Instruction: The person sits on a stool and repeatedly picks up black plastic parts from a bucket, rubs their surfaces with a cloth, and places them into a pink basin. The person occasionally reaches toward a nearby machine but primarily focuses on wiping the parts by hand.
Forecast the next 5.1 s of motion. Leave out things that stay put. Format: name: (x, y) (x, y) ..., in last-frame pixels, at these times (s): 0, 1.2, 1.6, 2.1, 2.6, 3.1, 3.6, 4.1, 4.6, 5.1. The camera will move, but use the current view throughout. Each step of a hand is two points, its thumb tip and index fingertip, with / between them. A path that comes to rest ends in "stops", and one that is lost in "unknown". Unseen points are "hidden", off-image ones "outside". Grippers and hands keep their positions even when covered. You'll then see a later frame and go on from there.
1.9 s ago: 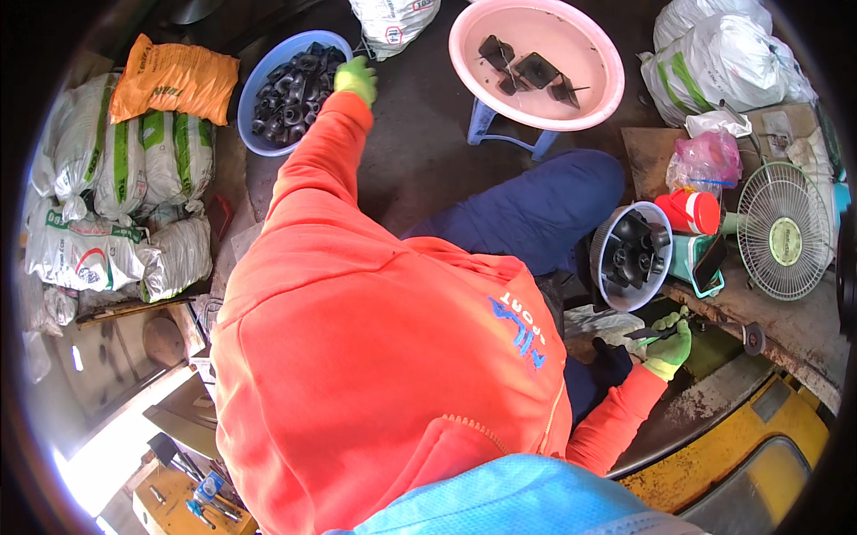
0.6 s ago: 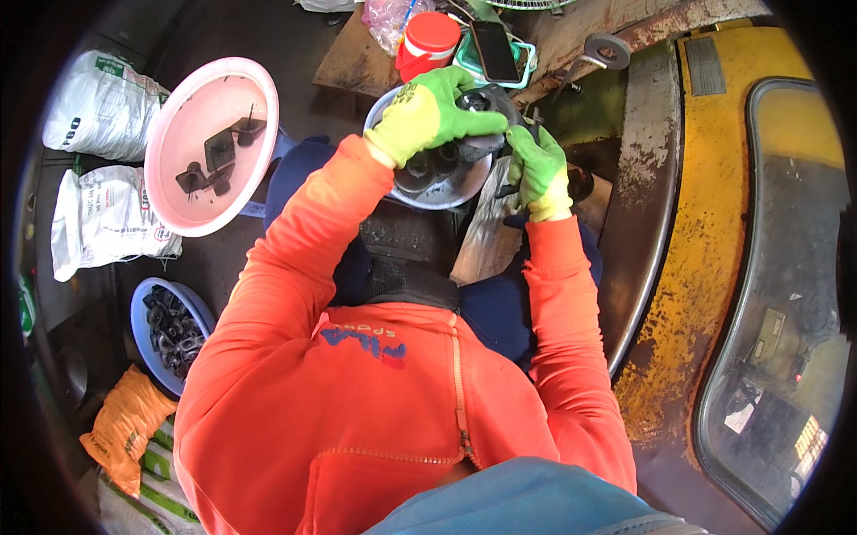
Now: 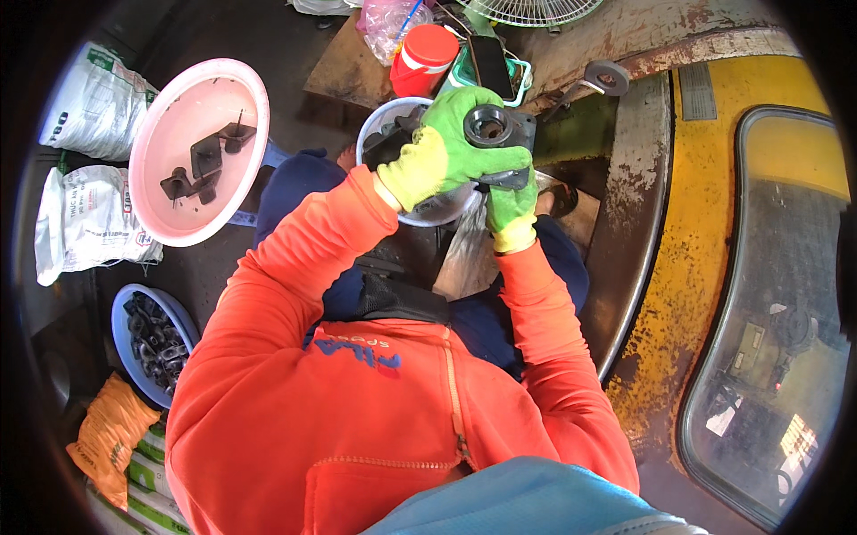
black plastic part with square flange and round neck: (498, 142) (504, 184) (494, 201) (522, 173) (511, 186) (481, 244) (516, 176) (508, 209) (487, 244) (516, 177)
left hand: (511, 159)/(502, 107) (513, 207)/(529, 169) (494, 228)/(525, 199) (532, 193)/(530, 144) (517, 206)/(528, 162) (467, 267)/(519, 245) (524, 195)/(532, 154) (510, 228)/(530, 196) (469, 275)/(511, 255) (525, 208)/(539, 148)
right hand: (494, 156)/(492, 142) (465, 199)/(475, 159) (483, 206)/(480, 169) (482, 171)/(500, 143) (473, 192)/(474, 168) (454, 248)/(459, 195) (475, 175)/(497, 140) (463, 230)/(471, 183) (450, 252)/(453, 207) (490, 175)/(493, 148)

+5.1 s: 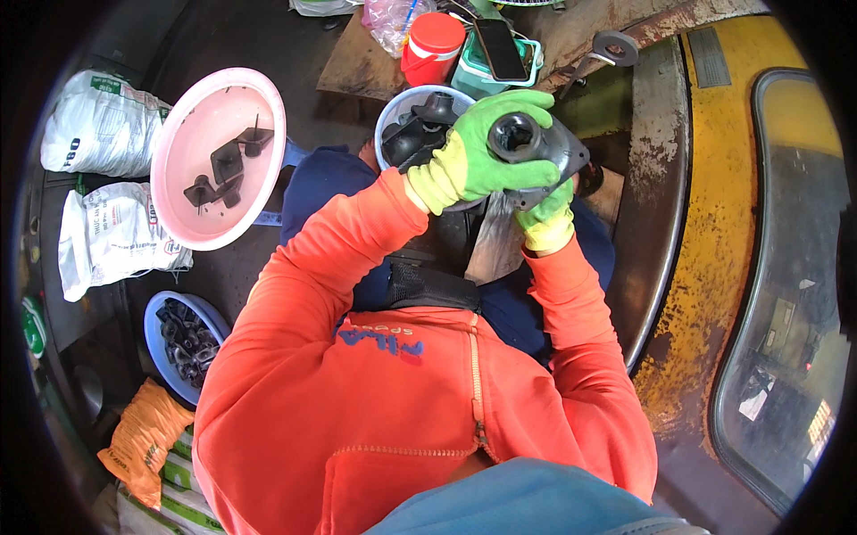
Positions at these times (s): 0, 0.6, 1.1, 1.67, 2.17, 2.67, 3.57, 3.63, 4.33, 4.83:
black plastic part with square flange and round neck: (533, 154) (514, 190) (536, 171) (510, 225) (540, 158) (529, 201) (524, 139) (526, 139) (474, 139) (470, 130)
small black-handled trimming knife: hidden hidden hidden hidden hidden hidden (552, 198) (554, 198) (523, 143) (504, 140)
left hand: (544, 185)/(552, 123) (516, 221)/(544, 182) (547, 200)/(554, 144) (501, 259)/(559, 216) (550, 188)/(556, 128) (534, 233)/(556, 196) (519, 132)/(508, 86) (515, 124)/(506, 77) (475, 92)/(504, 95) (461, 101)/(499, 72)
right hand: (507, 154)/(507, 127) (478, 209)/(481, 155) (500, 170)/(506, 136) (479, 235)/(478, 183) (505, 150)/(516, 120) (491, 226)/(487, 175) (564, 141)/(544, 129) (565, 144)/(548, 132) (533, 152)/(528, 130) (504, 159)/(504, 137)

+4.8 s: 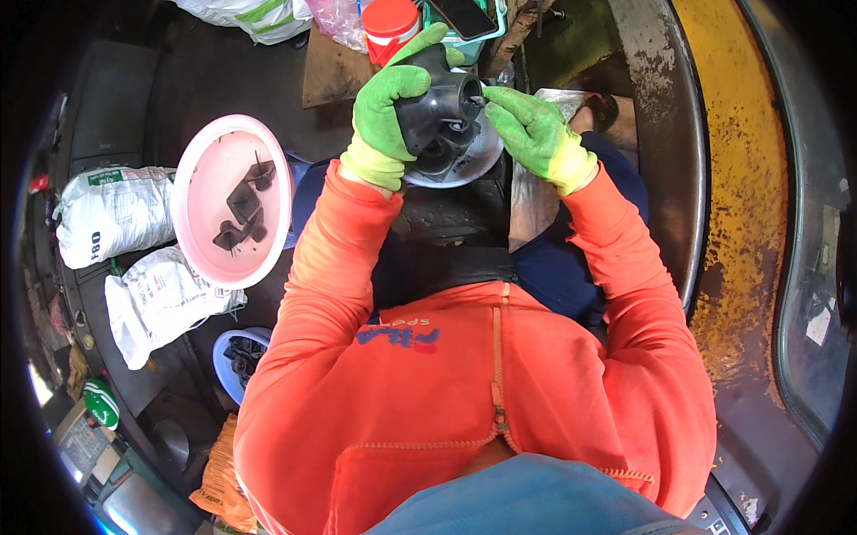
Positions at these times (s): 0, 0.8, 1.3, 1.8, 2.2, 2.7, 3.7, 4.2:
black plastic part with square flange and round neck: (437, 102) (454, 91) (480, 93) (459, 109) (449, 98) (427, 86) (455, 92) (417, 77)
small black-handled trimming knife: (482, 99) (487, 114) (531, 77) (554, 74) (499, 93) (476, 105) (490, 126) hidden
left hand: (412, 78)/(446, 34) (466, 113)/(436, 31) (481, 134)/(433, 17) (436, 71)/(481, 67) (432, 82)/(464, 37) (410, 94)/(433, 15) (475, 122)/(431, 20) (375, 60)/(426, 10)
right hand: (488, 118)/(482, 96) (497, 119)/(469, 136) (512, 85)/(496, 70) (534, 77)/(524, 56) (507, 105)/(499, 81) (480, 122)/(473, 101) (497, 123)/(470, 136) (518, 70)/(503, 67)

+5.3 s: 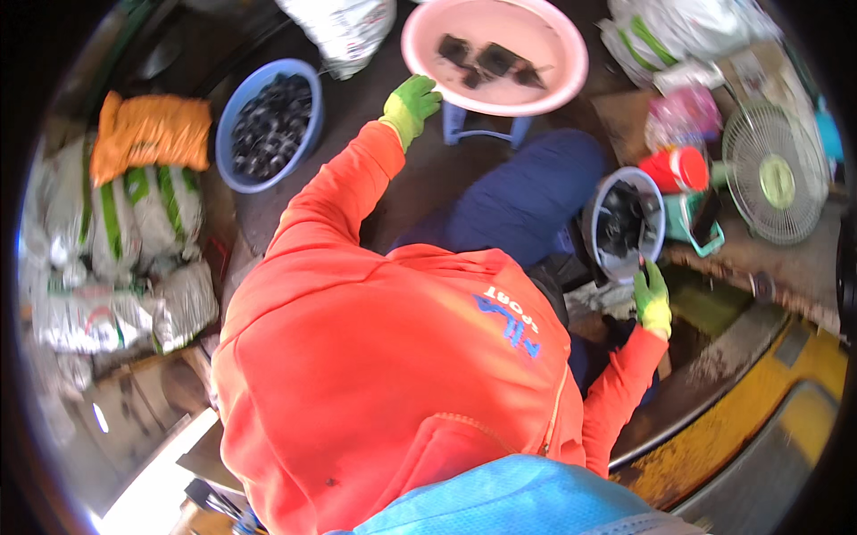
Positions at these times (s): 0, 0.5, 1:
small black-handled trimming knife: (643, 270) (652, 296) (649, 289)
left hand: (427, 92)/(435, 80) (633, 316)/(643, 296) (636, 305)/(633, 296)
right hand: (637, 276)/(640, 263) (676, 283)/(679, 272) outside

